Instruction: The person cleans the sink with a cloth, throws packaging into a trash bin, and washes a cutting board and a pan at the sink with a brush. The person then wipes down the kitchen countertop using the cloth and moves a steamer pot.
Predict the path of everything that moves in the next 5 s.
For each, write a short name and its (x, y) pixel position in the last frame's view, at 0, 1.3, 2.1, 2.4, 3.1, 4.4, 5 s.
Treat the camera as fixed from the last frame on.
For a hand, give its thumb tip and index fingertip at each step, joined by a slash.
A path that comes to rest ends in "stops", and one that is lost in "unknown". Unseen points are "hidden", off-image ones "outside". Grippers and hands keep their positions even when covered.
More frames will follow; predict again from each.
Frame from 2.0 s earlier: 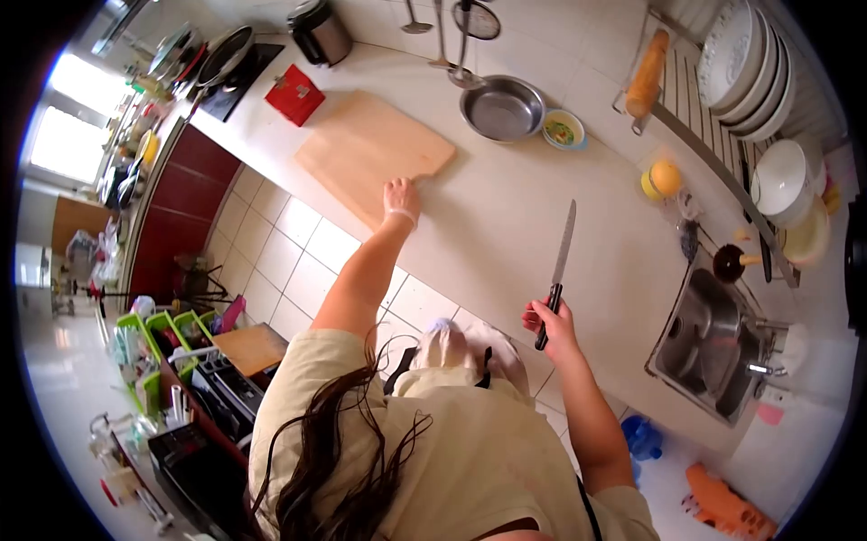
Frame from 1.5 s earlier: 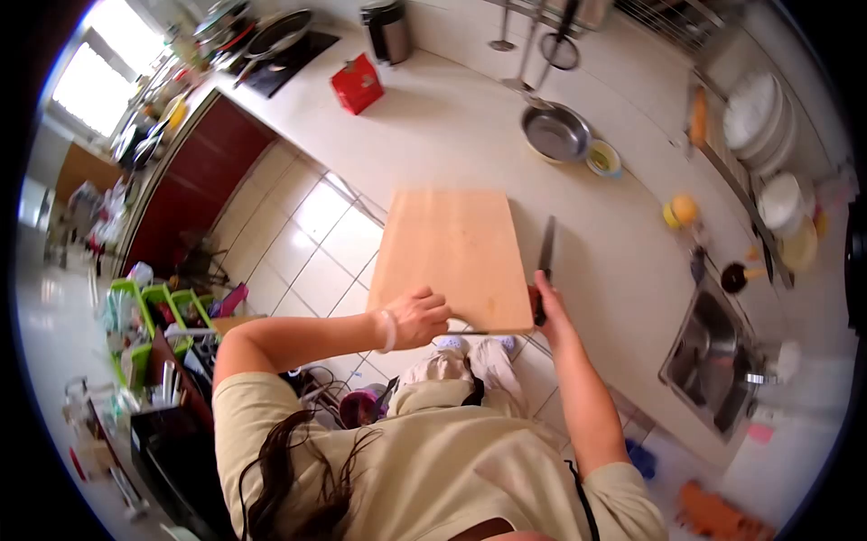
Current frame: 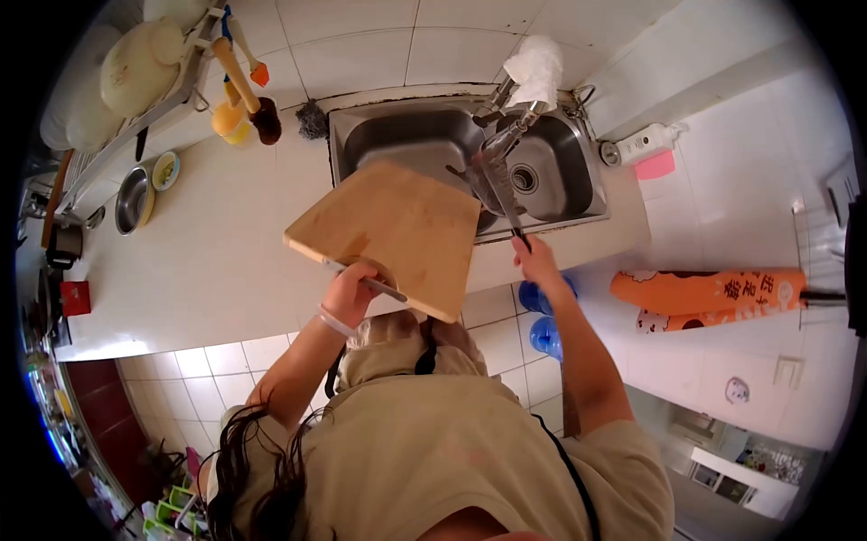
wooden cutting board: (390, 234) (452, 185) (451, 190) (454, 188) (444, 179) (477, 199) (691, 173)
black-handled kitchen knife: (508, 203) (487, 180) (535, 189) (537, 191) stops
left hand: (372, 263)/(377, 260) (423, 220)/(427, 221) (421, 224)/(424, 226) (423, 224)/(423, 225) (421, 225)/(420, 217) (438, 262)/(439, 244) (622, 194)/(629, 198)
right hand: (512, 229)/(521, 238) (521, 170)/(528, 182) (547, 198)/(551, 189) (508, 130)/(499, 133) (465, 143)/(457, 127) (522, 145)/(515, 128) (650, 206)/(651, 201)

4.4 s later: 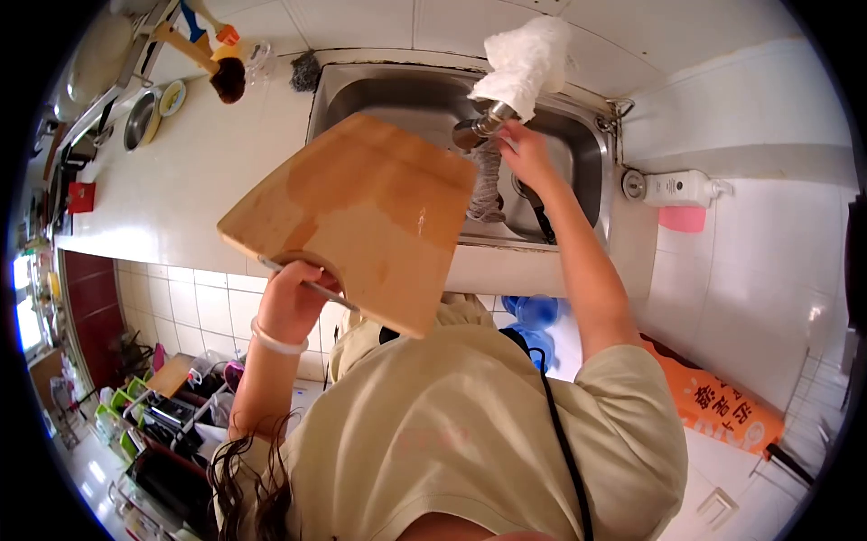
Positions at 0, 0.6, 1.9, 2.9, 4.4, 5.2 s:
wooden cutting board: (356, 216) (586, 252) (671, 210) (640, 82) (571, 36) (634, 133)
left hand: (315, 270)/(326, 250) (568, 259)/(582, 265) (621, 194)/(606, 142) (444, 267)/(452, 244) (403, 272)/(403, 253) (461, 243)/(468, 220)
right hand: (502, 146)/(499, 124) (630, 275)/(635, 269) (709, 270)/(720, 248) (668, 122)/(678, 117) (615, 41)/(614, 37) (679, 178)/(684, 173)

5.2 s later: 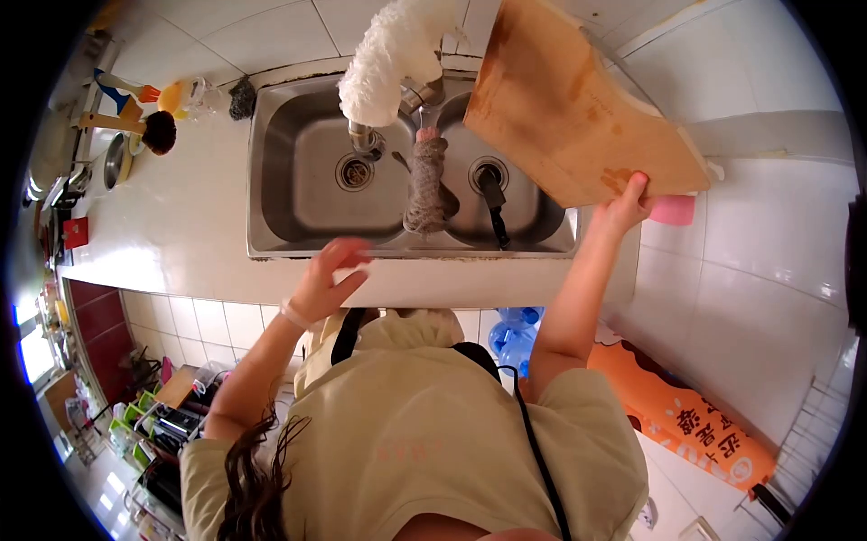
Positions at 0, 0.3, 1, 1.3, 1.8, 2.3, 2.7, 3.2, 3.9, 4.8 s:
wooden cutting board: (576, 115) (557, 140) (555, 155) (554, 157) (594, 192) (701, 338) (692, 284) (700, 270) (685, 262) (639, 284)
left hand: (364, 272)/(369, 246) (525, 105)/(531, 67) (540, 98)/(544, 90) (538, 107)/(539, 98) (566, 136)/(572, 126) (757, 291)/(771, 281) (684, 204)/(732, 187) (609, 141)/(648, 119) (546, 146)/(583, 108) (234, 317)/(221, 295)
right hand: (639, 167)/(650, 159) (585, 152)/(596, 148) (579, 178)/(588, 171) (569, 186)/(577, 180) (586, 218)/(601, 208) (681, 354)/(691, 350) (692, 339)/(696, 339) (703, 325)/(706, 325) (700, 332)/(698, 337) (400, 204)/(406, 194)

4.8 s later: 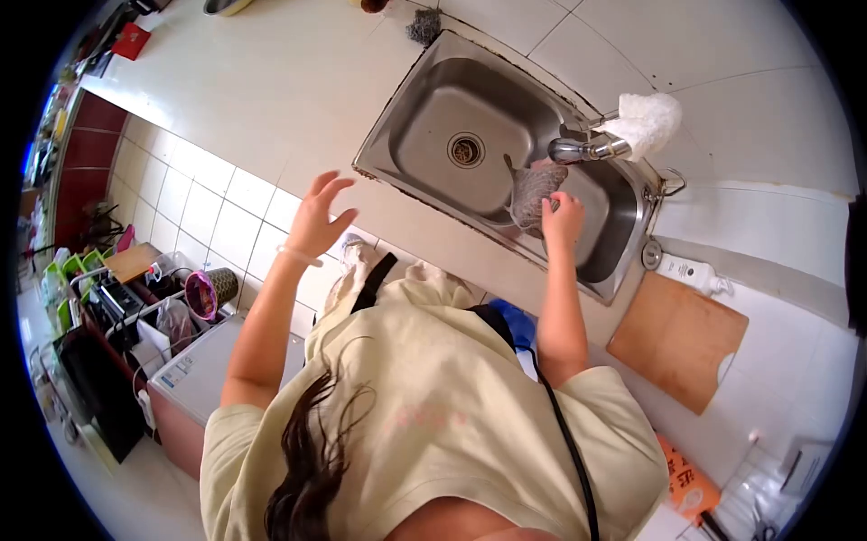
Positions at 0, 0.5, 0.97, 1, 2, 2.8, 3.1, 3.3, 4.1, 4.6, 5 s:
gray cleaning cloth: (536, 195) (535, 189) (449, 194) (424, 174) (220, 95) (127, 85) (114, 77) (119, 61) (116, 42) (114, 56) (96, 67)
left hand: (354, 214)/(355, 183) (291, 219)/(292, 195) (388, 199)/(393, 145) (377, 194)/(382, 141) (133, 172)/(130, 160) (106, 146)/(107, 141) (96, 159)/(98, 156) (87, 168)/(89, 166) (84, 136)/(87, 135) (85, 124)/(87, 122) (81, 151)/(83, 151)
right hand: (539, 203)/(547, 198) (559, 211)/(560, 212) (449, 158)/(458, 162) (417, 149)/(427, 151) (210, 92)/(232, 68) (116, 108)/(117, 95) (108, 83)/(114, 70) (119, 53)/(126, 41) (108, 53)/(115, 40) (110, 57)/(113, 52) (91, 76)/(92, 70)

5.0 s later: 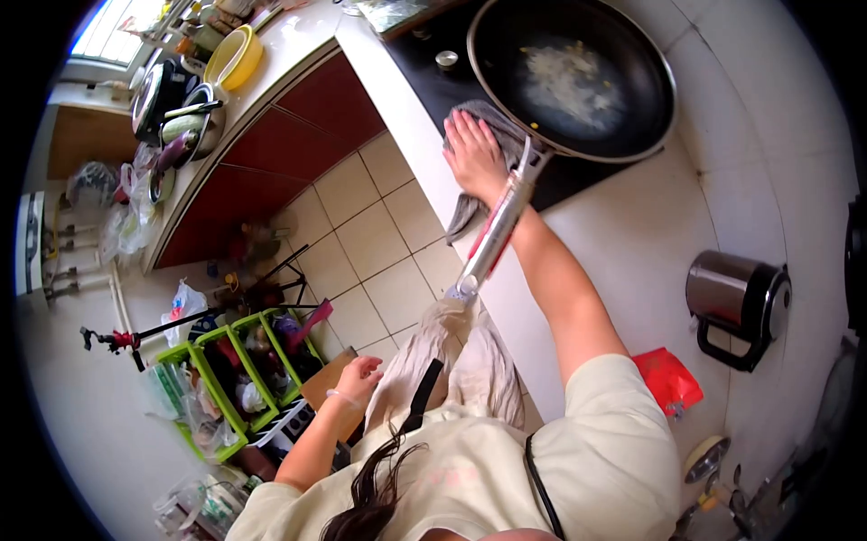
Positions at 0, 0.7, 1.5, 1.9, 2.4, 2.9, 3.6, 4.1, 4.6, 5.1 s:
gray cleaning cloth: (481, 151) (483, 151) (554, 225) (647, 173) (626, 152) (619, 239) (592, 422) (621, 446) stops
black frying pan with steel handle: (572, 78) (572, 78) (572, 78) (572, 78) (572, 78) (572, 78) (579, 87) (642, 364) outside outside
left hand: (380, 375)/(379, 364) (353, 358)/(354, 349) (368, 330)/(372, 319) (413, 323)/(416, 312) (427, 327)/(428, 315) (504, 185)/(544, 205) (470, 233)/(474, 238) (405, 540)/(416, 530) outside outside
right hand: (445, 152)/(450, 120) (427, 152)/(432, 122) (587, 194)/(600, 174) (677, 141)/(682, 131) (644, 107)/(651, 94) (582, 245)/(627, 231) (592, 433)/(609, 432) (606, 477)/(622, 480) outside outside

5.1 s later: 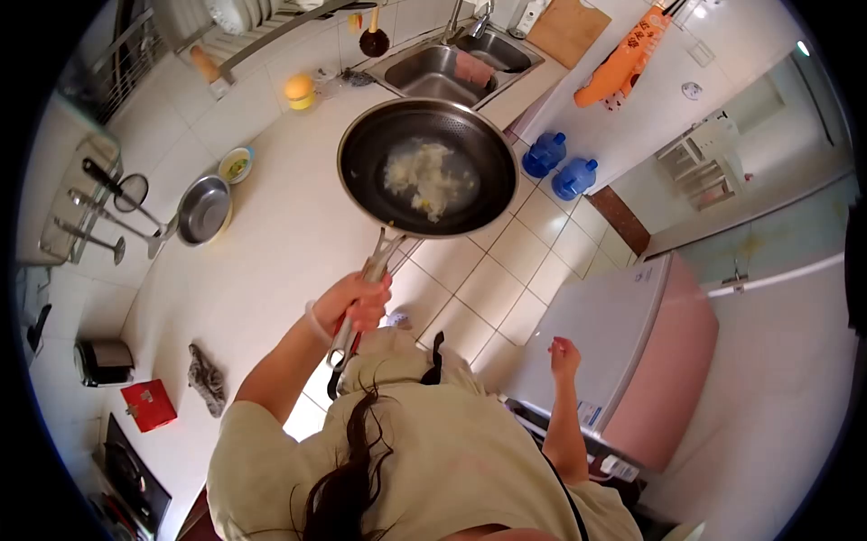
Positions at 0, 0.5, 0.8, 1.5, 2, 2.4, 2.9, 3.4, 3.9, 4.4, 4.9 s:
black frying pan with steel handle: (428, 168) (454, 70) (440, 66) (431, 60) (452, 69) (454, 74) stops
wooden-handled pot brush: (374, 32) (374, 32) (374, 32) (374, 32) (374, 32) (374, 32) (407, 25) (476, 99) (472, 105) (477, 104) (472, 96)
left hand: (381, 286)/(381, 287) (480, 100)/(478, 101) (481, 85)/(476, 86) (488, 67)/(486, 68) (506, 80)/(505, 80) (505, 88)/(504, 91) (504, 92)/(505, 96) (502, 90)/(500, 91) stops
right hand: (553, 344)/(553, 340) (601, 249)/(600, 249) (604, 183)/(603, 183) (473, 27)/(468, 23) (480, 42)/(477, 41) outside outside (491, 66)/(488, 71) (486, 75)/(482, 80) stops

